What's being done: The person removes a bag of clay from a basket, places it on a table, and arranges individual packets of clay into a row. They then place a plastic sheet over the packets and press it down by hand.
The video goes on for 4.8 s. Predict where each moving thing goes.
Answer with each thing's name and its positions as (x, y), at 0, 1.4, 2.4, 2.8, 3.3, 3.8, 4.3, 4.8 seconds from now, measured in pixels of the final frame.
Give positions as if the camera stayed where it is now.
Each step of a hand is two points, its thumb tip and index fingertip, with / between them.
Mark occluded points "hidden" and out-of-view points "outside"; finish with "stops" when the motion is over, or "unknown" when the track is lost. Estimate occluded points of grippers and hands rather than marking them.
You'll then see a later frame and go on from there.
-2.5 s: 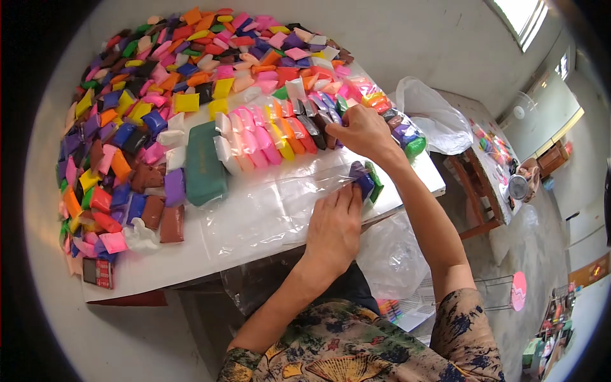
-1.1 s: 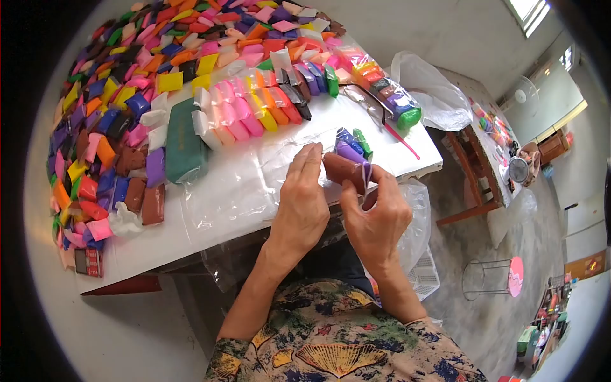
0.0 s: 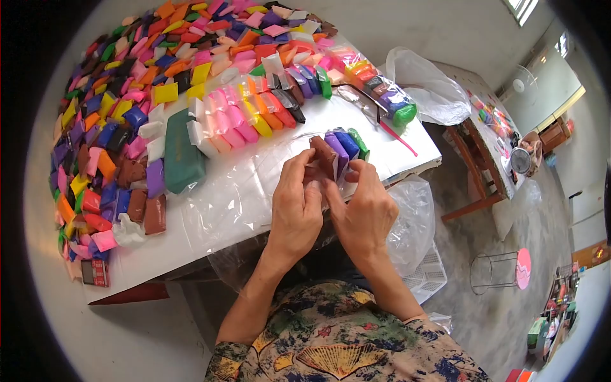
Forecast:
brown and purple clay packets: (327, 156) (312, 150) stops
red and black clay packets: (284, 108) (279, 112) (318, 174) (312, 173) (294, 163) (293, 162) (285, 171) (278, 176)
left hand: (312, 186)/(313, 154) (326, 178)/(315, 148) (301, 166)/(289, 133) (285, 177)/(283, 145) (301, 181)/(290, 165) (300, 178)/(291, 163) (300, 186)/(288, 162) (290, 191)/(277, 152)
right hand: (331, 181)/(352, 168) (268, 105)/(304, 105) (327, 173)/(334, 163) (320, 183)/(340, 164) (304, 186)/(324, 173) (331, 172)/(338, 160) (239, 112)/(278, 111) (264, 108)/(286, 100)

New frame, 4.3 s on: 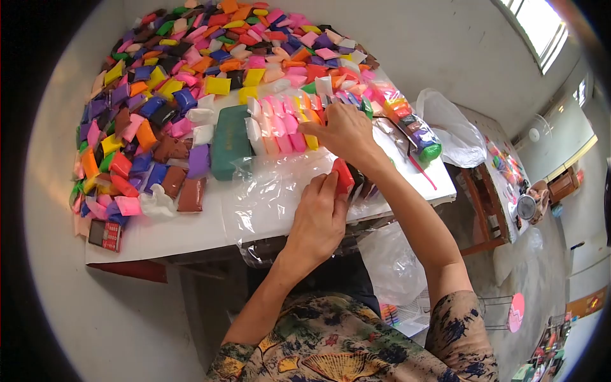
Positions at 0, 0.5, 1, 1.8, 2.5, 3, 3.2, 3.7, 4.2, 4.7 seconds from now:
yellow and orange clay packets: (311, 136) (320, 127) (341, 186) (329, 184) (327, 177) (316, 179) stops
pair of pink clay packets: (289, 135) (289, 135) (289, 135) (289, 135) (289, 135) (286, 141) (286, 137) (319, 122) (326, 193) (310, 204)
left hand: (343, 196)/(335, 174) (333, 199)/(327, 164) (327, 190)/(321, 158) (304, 194)/(306, 176) (317, 195)/(312, 172) (322, 204)/(314, 170) (320, 206)/(311, 166) (311, 203)/(306, 163) (299, 212)/(299, 174) (287, 213)/(282, 178)
right hand: (298, 121)/(331, 129) (319, 124)/(338, 122) (348, 189)/(351, 180) (325, 198)/(345, 197) (351, 189)/(361, 173) (275, 130)/(302, 128) (286, 132)/(304, 129) (323, 125)/(340, 123) (329, 198)/(336, 189) (312, 213)/(330, 194)

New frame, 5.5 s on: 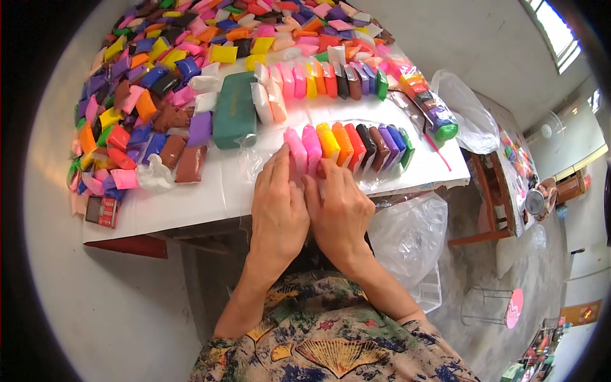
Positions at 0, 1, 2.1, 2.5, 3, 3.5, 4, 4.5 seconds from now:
white and peach clay packets: (268, 102) (268, 102) (278, 85) (303, 169) (298, 174) (279, 177) (271, 160) (275, 149)
left hand: (290, 181)/(285, 145) (299, 180)/(287, 140) (287, 195)/(273, 143) (276, 188)/(282, 148) (272, 193)/(276, 154) (280, 219)/(258, 171) (235, 207)/(210, 200) (260, 216)/(257, 221)
right hand: (311, 176)/(323, 164) (344, 161)/(352, 161) (281, 91)/(308, 86) (305, 166)/(310, 160) (304, 184)/(321, 165) (281, 189)/(302, 174) (268, 175)/(295, 174) (265, 179)/(294, 177)

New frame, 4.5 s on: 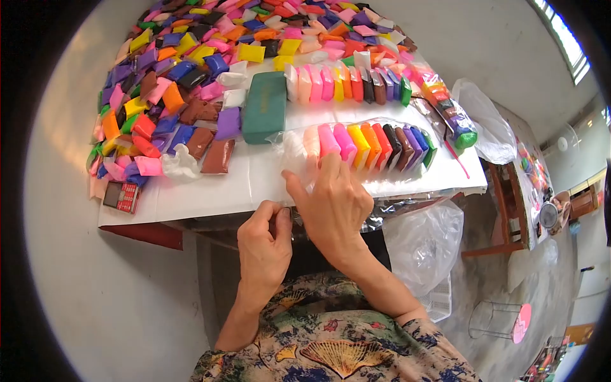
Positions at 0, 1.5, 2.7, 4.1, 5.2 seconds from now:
clear plastic sheet: (344, 186) (372, 188) (375, 182) (371, 175) (371, 158)
left hand: (285, 210)/(282, 215) (288, 207)/(280, 220) (397, 161)/(395, 123) (391, 174)/(383, 140) (356, 135)/(346, 136)
right hand: (292, 174)/(321, 175) (378, 168)/(381, 166) (421, 159)/(438, 139) (413, 169)/(417, 162) (402, 131)/(411, 137)

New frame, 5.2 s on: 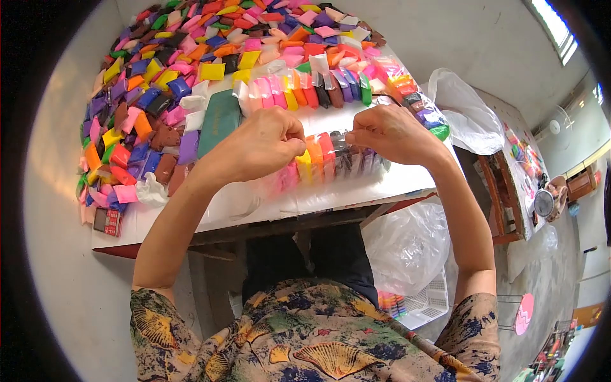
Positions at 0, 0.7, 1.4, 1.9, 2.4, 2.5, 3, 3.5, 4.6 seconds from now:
clear plastic sheet: (310, 172) (309, 166) (308, 166) (315, 166) (316, 162) (317, 162) (316, 160) (316, 161) (294, 169)
left hand: (295, 149)/(288, 150) (290, 149)/(270, 141) (291, 155)/(272, 149) (299, 119)/(298, 104) (343, 138)/(342, 131) (343, 139)/(343, 131) (336, 138)/(336, 129) (333, 139)/(334, 126) (263, 196)/(255, 176)
right hand: (349, 136)/(363, 140) (339, 142)/(363, 136) (330, 141)/(355, 130) (351, 142)/(358, 134) (390, 141)/(393, 136) (393, 140)/(395, 137) (386, 133)/(388, 134) (379, 144)/(369, 141) (296, 173)/(279, 155)

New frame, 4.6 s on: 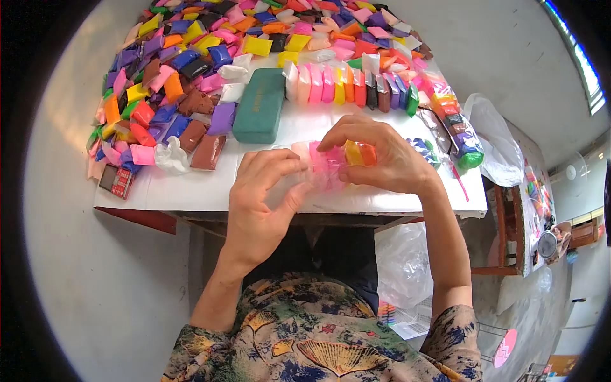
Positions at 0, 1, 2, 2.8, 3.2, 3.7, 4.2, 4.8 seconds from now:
brown and purple clay packets: hidden hidden hidden (414, 161) (419, 157) (414, 147) (415, 149) (421, 153)
yellow and orange clay packets: (359, 155) (359, 155) (359, 155) (363, 161) (374, 158) (371, 153) (372, 152) (376, 159)
pair of pink clay packets: (327, 165) (327, 165) (327, 165) (332, 161) (342, 158) (340, 153) (340, 153) (348, 155)
white and peach clay packets: (300, 156) (300, 156) hidden (305, 164) (310, 160) (309, 157) (308, 156) (324, 159)
green and blue clay packets: (424, 153) (424, 153) (424, 153) (433, 162) (439, 154) (432, 147) (431, 148) (440, 153)
clear plastic sheet: (344, 167) (348, 165) (350, 165) (363, 162) (371, 159) (361, 154) (363, 153) (375, 159)
left hand: (306, 188)/(302, 166) (267, 145)/(282, 153) (306, 176)/(310, 152) (303, 165)/(302, 146) (291, 116)/(299, 130) (261, 148)/(266, 129) (295, 180)/(282, 157) (331, 175)/(336, 131)
right hand: (342, 171)/(329, 149) (342, 141)/(332, 129) (359, 152)/(342, 148) (408, 168)/(414, 144) (415, 146)/(423, 123) (406, 172)/(409, 131) (408, 177)/(413, 131) (420, 179)/(418, 143)

